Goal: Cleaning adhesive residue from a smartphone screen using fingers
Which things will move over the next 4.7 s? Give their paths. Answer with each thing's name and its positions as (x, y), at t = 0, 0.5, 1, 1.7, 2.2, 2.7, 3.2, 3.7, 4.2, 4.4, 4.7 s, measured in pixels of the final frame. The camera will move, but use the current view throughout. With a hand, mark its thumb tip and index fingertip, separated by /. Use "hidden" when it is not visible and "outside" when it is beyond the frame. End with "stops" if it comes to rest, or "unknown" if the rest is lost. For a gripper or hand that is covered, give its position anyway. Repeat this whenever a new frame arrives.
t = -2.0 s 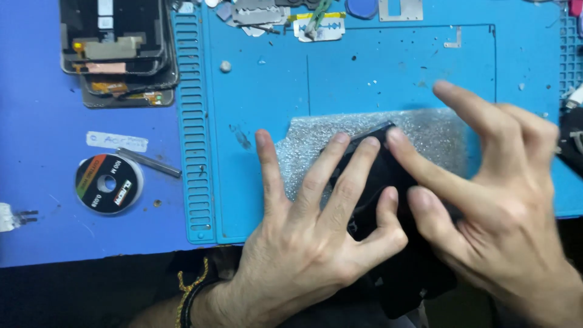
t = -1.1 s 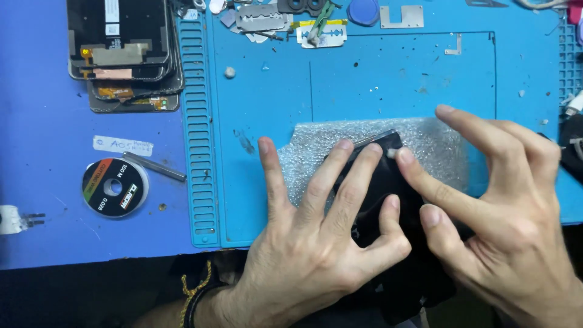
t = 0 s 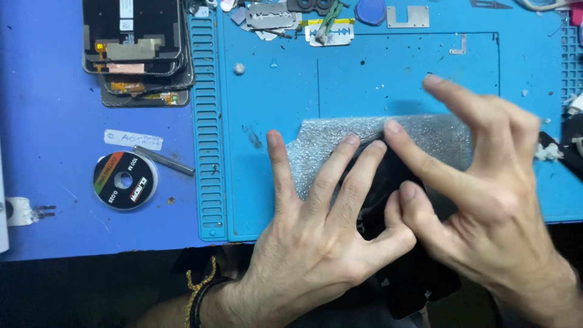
small whitish lump of adhesive: hidden hidden hidden hidden (426, 151) (407, 150) (411, 159) (410, 148) (415, 154) (412, 151) (408, 147)
left hand: (393, 205)/(397, 208) (396, 202)/(397, 202) (400, 210)/(400, 207) (393, 206)/(397, 204) (397, 204)/(400, 208) (396, 206)/(400, 208) (400, 208)/(399, 206) (398, 218)/(403, 204) (397, 210)/(406, 210) stops
right hand: (406, 179)/(386, 130) (424, 199)/(390, 133) (415, 195)/(388, 130) (410, 186)/(388, 133) (454, 201)/(432, 157) (430, 160)/(417, 154) (415, 176)/(421, 148) (401, 245)/(411, 120) (449, 218)/(417, 153) (430, 198)/(402, 133) (430, 211)/(408, 143)

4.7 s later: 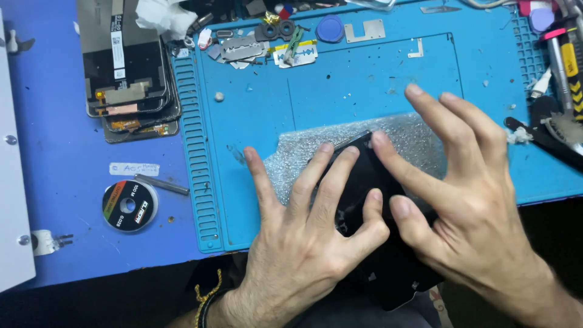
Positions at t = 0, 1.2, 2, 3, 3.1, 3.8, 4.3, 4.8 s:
black smartphone screen: (374, 220) (373, 218) (365, 218) (364, 217) (367, 218) (371, 220) (385, 236) (381, 229)
small whitish lump of adhesive: (371, 144) (367, 144) (360, 148) (354, 140) (359, 146) (362, 145) (377, 166) (373, 163)
left hand: (372, 201)/(377, 202) (371, 200)/(374, 201) (365, 199)/(366, 199) (365, 200)/(366, 200) (366, 200)/(368, 201) (369, 200)/(370, 201) (381, 215)/(387, 214) (371, 223)/(383, 208)
right hand: (397, 199)/(372, 140) (390, 190)/(373, 140) (407, 190)/(373, 149) (386, 178)/(361, 130) (396, 194)/(369, 146) (402, 195)/(373, 143) (419, 216)/(382, 171) (413, 207)/(382, 167)

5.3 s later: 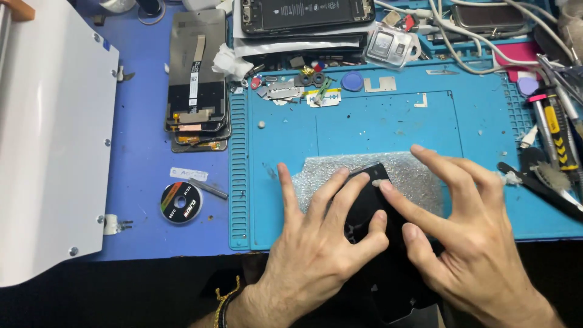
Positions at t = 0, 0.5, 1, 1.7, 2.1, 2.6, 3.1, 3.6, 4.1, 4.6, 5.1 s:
left hand: (374, 228)/(383, 217) (376, 224)/(384, 215) (375, 225)/(377, 219) (376, 225)/(378, 219) (369, 219)/(372, 220) (373, 225)/(374, 221) (370, 225)/(375, 223) (373, 228)/(377, 225) (371, 222)/(372, 221) (374, 215)/(376, 219) (376, 214)/(377, 218)
right hand: (409, 222)/(383, 188) (409, 216)/(383, 180) (410, 216)/(384, 184) (400, 211)/(380, 173) (384, 202)/(371, 170) (398, 231)/(376, 184) (393, 222)/(373, 177) (395, 216)/(373, 173) (388, 207)/(371, 166) (391, 204)/(372, 156) (392, 210)/(371, 164)

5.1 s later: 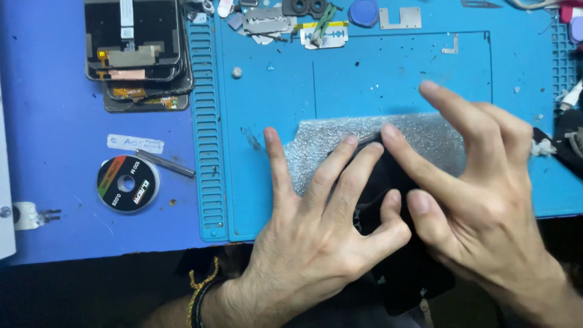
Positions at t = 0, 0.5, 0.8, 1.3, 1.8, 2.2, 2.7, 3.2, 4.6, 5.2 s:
black smartphone screen: (393, 222) (392, 217) (393, 217) (397, 220) (406, 228) (416, 243) (330, 237) (321, 204) (238, 239) (396, 188)
small whitish lump of adhesive: hidden (390, 141) (391, 146) (408, 177) (421, 185) (430, 185) (445, 185) (437, 183) (496, 180) (498, 193)
left hand: (391, 200)/(394, 206) (394, 198)/(391, 201) (395, 199)/(393, 202) (392, 209)/(399, 203) (389, 218)/(394, 222) outside/(420, 308) (254, 269)/(271, 264) (351, 240)/(311, 162) (348, 249)/(364, 137) (402, 225)/(419, 157)
right hand: (418, 198)/(385, 131) (423, 195)/(396, 130) (434, 193)/(398, 137) (444, 214)/(418, 191) (418, 178)/(425, 173) (425, 171)/(432, 174) (447, 175)/(449, 170) (439, 172)/(444, 167) (497, 176)/(505, 164) (491, 190)/(501, 179)

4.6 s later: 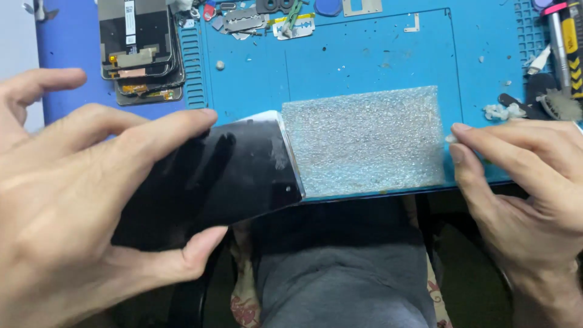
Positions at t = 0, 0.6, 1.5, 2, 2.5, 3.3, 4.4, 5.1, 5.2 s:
black smartphone screen: (200, 180) (356, 152) (335, 149) (334, 149) (334, 149) stops
small whitish lump of adhesive: (451, 139) (451, 149) (408, 124) (405, 144) (403, 139) (401, 131) (408, 143) (401, 135) (406, 143)
left hand: (304, 199)/(293, 92) (368, 188)/(369, 120) (388, 182)/(376, 116) (387, 184)/(373, 118) (385, 184)/(376, 118) stops
right hand: (458, 138)/(461, 125) (450, 151)/(456, 139) (407, 167)/(411, 127) (414, 184)/(411, 141) (408, 159)/(403, 120) (405, 161)/(404, 126) (407, 187)/(416, 139) (405, 170)/(405, 123) (423, 193)/(411, 147)

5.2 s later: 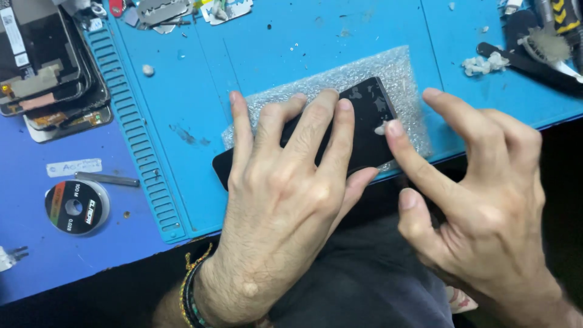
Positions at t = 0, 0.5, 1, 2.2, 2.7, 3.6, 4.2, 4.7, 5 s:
small whitish lump of adhesive: (380, 129) (380, 131) (382, 131) (380, 139) (383, 134) (381, 137) (388, 146) (385, 150) (382, 143)
right hand: (409, 182)/(387, 130) (415, 184)/(387, 129) (407, 186)/(390, 132) (404, 179)/(388, 132) (394, 172)/(392, 121) (405, 186)/(390, 133) (417, 213)/(411, 151) (388, 199)/(391, 145) (381, 196)/(389, 137)

